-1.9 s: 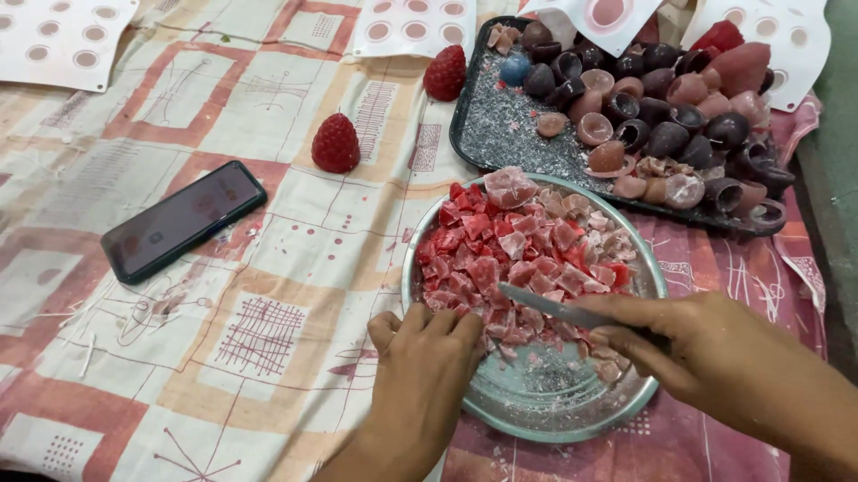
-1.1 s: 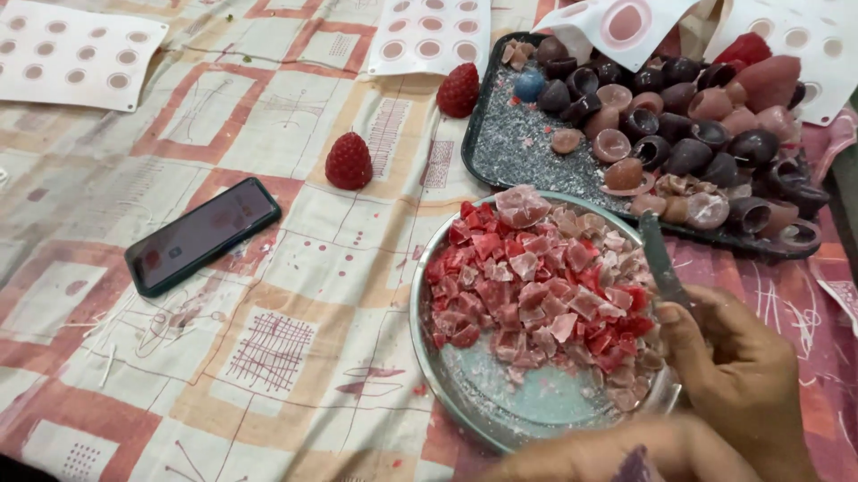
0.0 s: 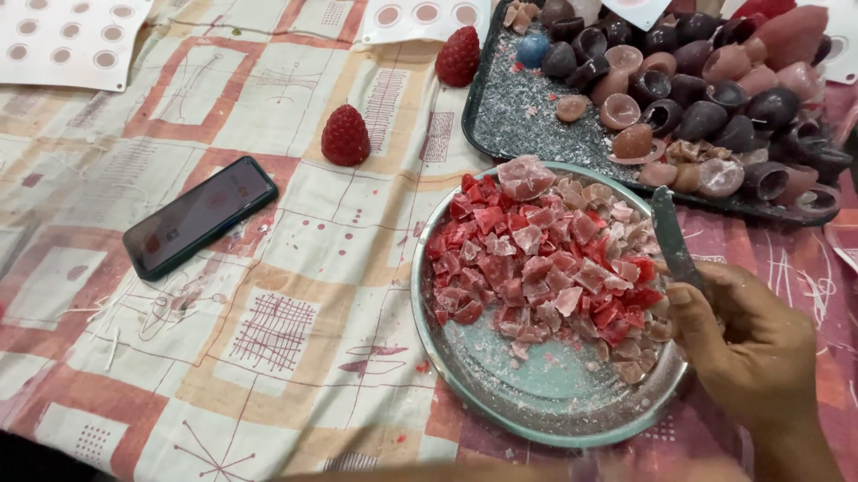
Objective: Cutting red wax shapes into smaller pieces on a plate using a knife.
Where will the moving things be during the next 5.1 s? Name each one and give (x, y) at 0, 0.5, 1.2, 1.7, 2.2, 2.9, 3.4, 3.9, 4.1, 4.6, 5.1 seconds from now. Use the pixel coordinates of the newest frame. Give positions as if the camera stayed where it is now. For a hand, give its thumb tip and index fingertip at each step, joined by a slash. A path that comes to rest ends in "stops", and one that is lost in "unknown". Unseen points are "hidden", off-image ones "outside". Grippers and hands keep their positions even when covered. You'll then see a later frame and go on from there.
knife with cream handle: (682, 268) (674, 271) (532, 365) (580, 391) (573, 388) (540, 390) (589, 370) (577, 428) (589, 421) (581, 388) (600, 394)
large frosted pink wax chunk: (524, 178) (519, 170) (471, 360) (471, 361) (469, 363) (480, 364) (476, 365) (470, 367) (473, 373) (468, 379) (477, 380)
left hand: (662, 449)/(657, 376) (520, 193)/(502, 156) (479, 384)/(460, 333) (482, 383)/(456, 340) (473, 390)/(464, 341) (497, 400)/(465, 331) (492, 393)/(464, 333) (494, 389)/(455, 346) (490, 397)/(462, 342) (472, 407)/(460, 365) (473, 408)/(479, 355)
right hand: (677, 294)/(675, 276) (671, 300)/(667, 276) (614, 441)/(562, 352) (580, 407)/(533, 349) (555, 390)/(513, 344) (603, 446)/(552, 368) (556, 389)/(536, 369) (576, 432)/(527, 368) (578, 437)/(524, 360) (578, 409)/(523, 367) (622, 430)/(630, 409)

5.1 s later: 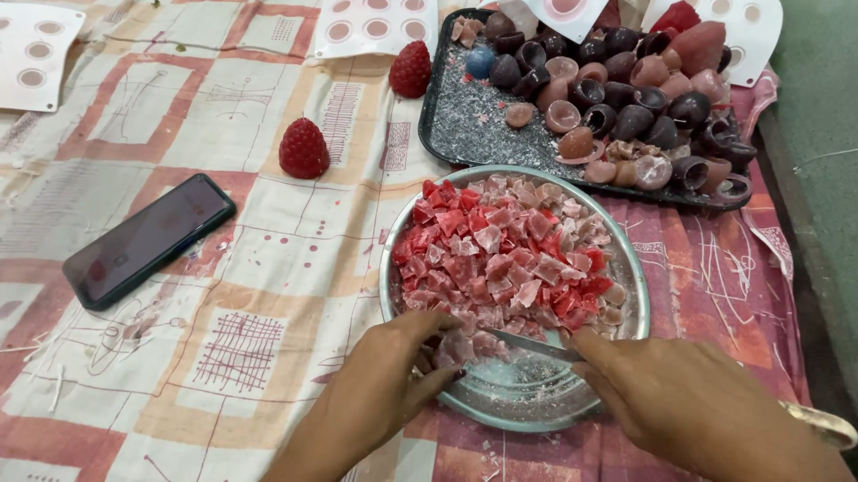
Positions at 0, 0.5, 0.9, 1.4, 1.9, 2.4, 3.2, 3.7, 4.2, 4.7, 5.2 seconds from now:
knife with cream handle: (563, 353) (553, 362) (530, 363) (528, 318) (497, 320) (538, 351) (516, 309) (521, 357) (552, 349) (526, 334) (532, 243)
large frosted pink wax chunk: (454, 348) (458, 343) (459, 342) (452, 338) (449, 342) (449, 339) (438, 341) (440, 343) (454, 335) (459, 330) (461, 331)
left hand: (452, 374)/(455, 327) (455, 370)/(441, 323) (459, 374)/(438, 335) (456, 374)/(434, 348) (452, 376)/(434, 340) (465, 360)/(427, 329) (462, 358)/(421, 330) (458, 361)/(419, 332) (453, 357)/(443, 318) (459, 352)/(451, 304) (455, 355)/(451, 319)
right hand: (583, 381)/(589, 363) (574, 389)/(595, 379) (579, 387)/(581, 377) (507, 348)/(529, 353) (544, 312)/(551, 312) (580, 380)/(560, 336) (515, 329)/(517, 330) (543, 378)/(540, 358) (577, 376)/(569, 343) (563, 330)/(576, 350) (489, 324)/(488, 312)

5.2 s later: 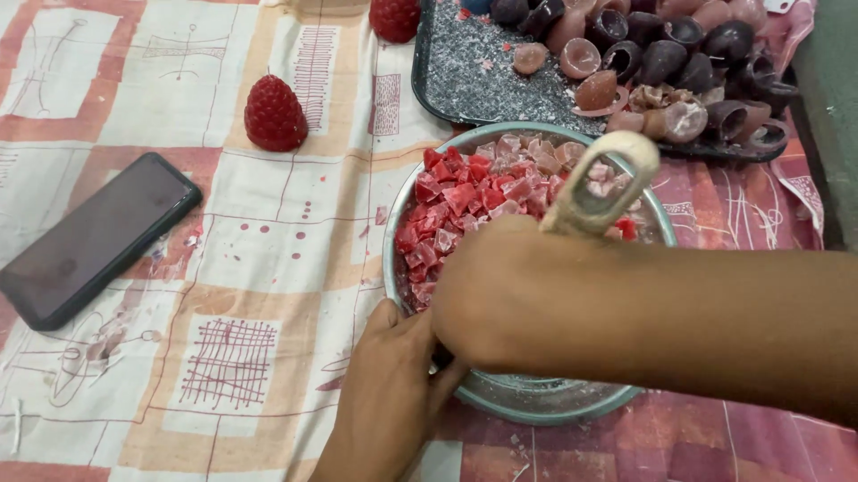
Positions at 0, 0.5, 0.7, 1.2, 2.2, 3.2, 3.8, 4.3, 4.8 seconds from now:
knife with cream handle: (550, 241) (579, 325) (579, 348) (555, 320) (544, 342) (548, 338) (563, 333) (580, 321) (534, 325)
left hand: (466, 365)/(460, 326) (483, 373)/(448, 336) (491, 378)/(450, 344) (476, 366)/(444, 347) (480, 361)/(444, 348) (484, 356)/(450, 341) (491, 366)/(454, 352) (490, 364)/(455, 354) (484, 352)/(447, 345)
right hand: (506, 337)/(503, 321) (604, 334)/(605, 348) (615, 364)/(610, 363) (539, 345)/(541, 341) (609, 361)/(589, 345) (565, 349)/(516, 310) (582, 355)/(548, 324) (582, 332)/(582, 330) (584, 324)/(585, 316)

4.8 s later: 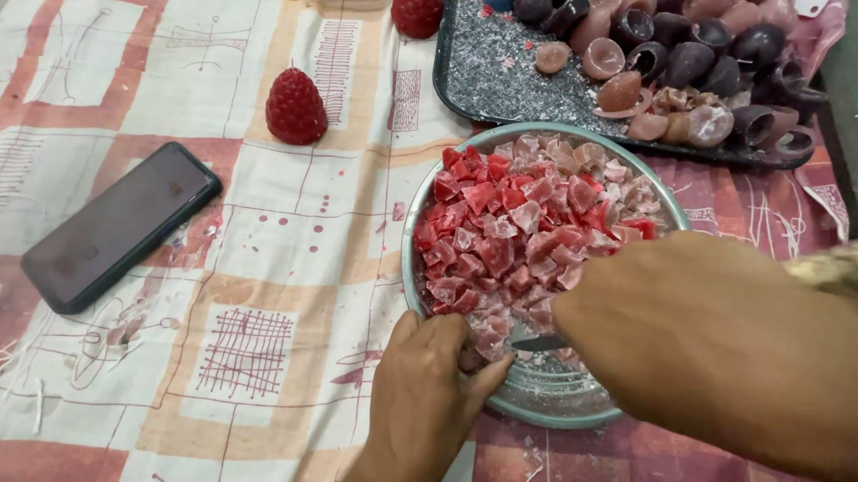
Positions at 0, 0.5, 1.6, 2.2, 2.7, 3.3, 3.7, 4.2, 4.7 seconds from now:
knife with cream handle: (555, 341) (620, 270) (579, 246) (569, 343) (569, 348) (549, 345) (538, 334) (587, 296) (562, 334)
left hand: (501, 364)/(465, 356) (498, 367)/(467, 359) (493, 366)/(469, 343) (504, 367)/(464, 353) (495, 368)/(488, 335) (505, 358)/(475, 331) (501, 353)/(471, 332) (490, 356)/(467, 330) (490, 353)/(477, 325)
right hand: (608, 343)/(609, 335) (565, 351)/(569, 335) (543, 336)/(547, 325) (616, 359)/(593, 351) (623, 388)/(572, 330) (646, 391)/(563, 322) (589, 365)/(578, 338) (577, 340)/(574, 334) (633, 369)/(574, 316)

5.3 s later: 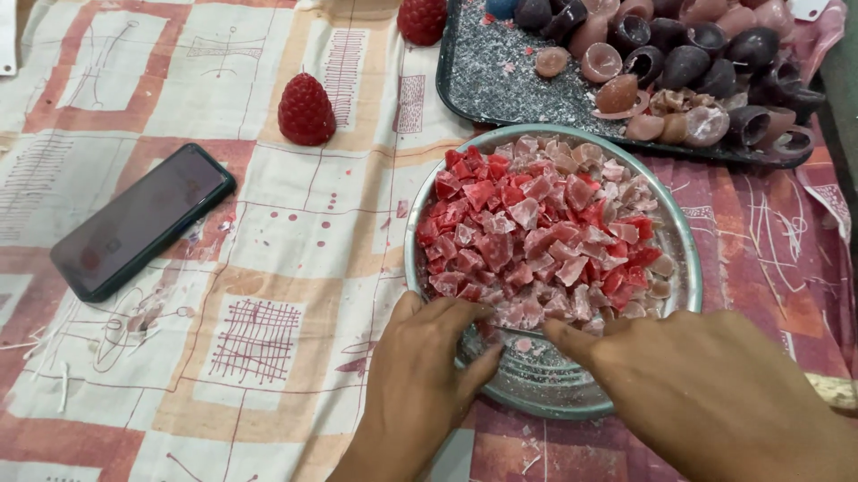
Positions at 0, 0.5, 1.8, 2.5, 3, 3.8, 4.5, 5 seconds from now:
knife with cream handle: (552, 339) (586, 320) (553, 336) (602, 357) (583, 351) (628, 316) (679, 242) (670, 247)
large frosted pink wax chunk: (488, 329) (488, 317) (488, 321) (488, 318) (494, 319) (509, 318) hidden hidden
left hand: (491, 351)/(482, 310) (486, 342)/(478, 319) (490, 351)/(479, 322) (487, 342)/(478, 320) (485, 343)/(481, 316) (502, 348)/(487, 311) (632, 324)/(655, 261) (511, 356)/(545, 350)
right hand: (633, 366)/(563, 321) (593, 357)/(558, 325) (635, 373)/(568, 324) (617, 387)/(575, 322) (607, 398)/(577, 346) (653, 353)/(636, 303) (683, 265)/(680, 233) (674, 268)/(670, 239)

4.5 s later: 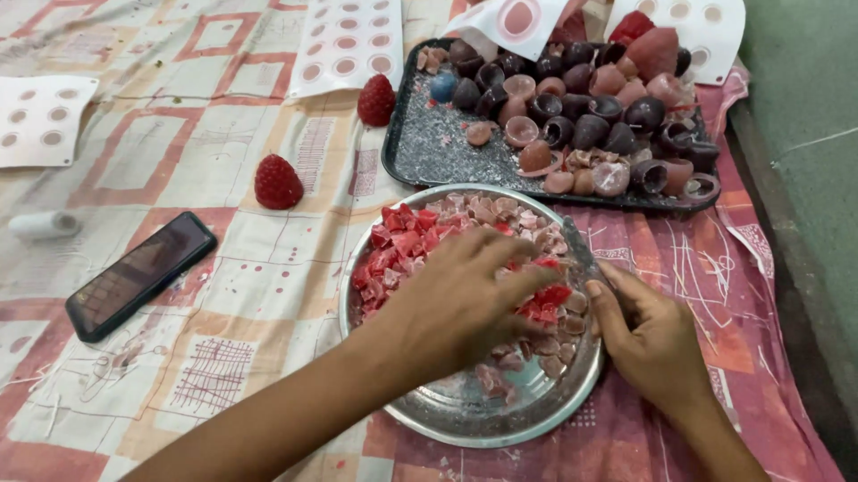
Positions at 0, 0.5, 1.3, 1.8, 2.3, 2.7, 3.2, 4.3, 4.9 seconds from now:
knife with cream handle: (590, 272) (585, 277) (645, 237) (688, 227) (593, 290) (570, 363) (534, 390) (523, 386) (555, 399)
small pale pink wax shell: (559, 181) (559, 181) (562, 166) (563, 156) (494, 344) (468, 387) (471, 385) (485, 393) (478, 383)
left hand: (534, 341)/(551, 283) (441, 381)/(475, 377) (558, 186)/(562, 163) (565, 156)/(568, 161) (483, 333)/(502, 324) (469, 401)/(467, 378) (475, 409)/(474, 363) (473, 410)/(470, 381) (470, 434)/(487, 345)
right hand: (592, 291)/(592, 264) (587, 295)/(587, 271) (635, 262)/(626, 251) (673, 249)/(657, 248) (603, 315)/(597, 297) (586, 391)/(585, 360) (589, 408)/(557, 373) (542, 401)/(545, 390) (595, 433)/(566, 386)

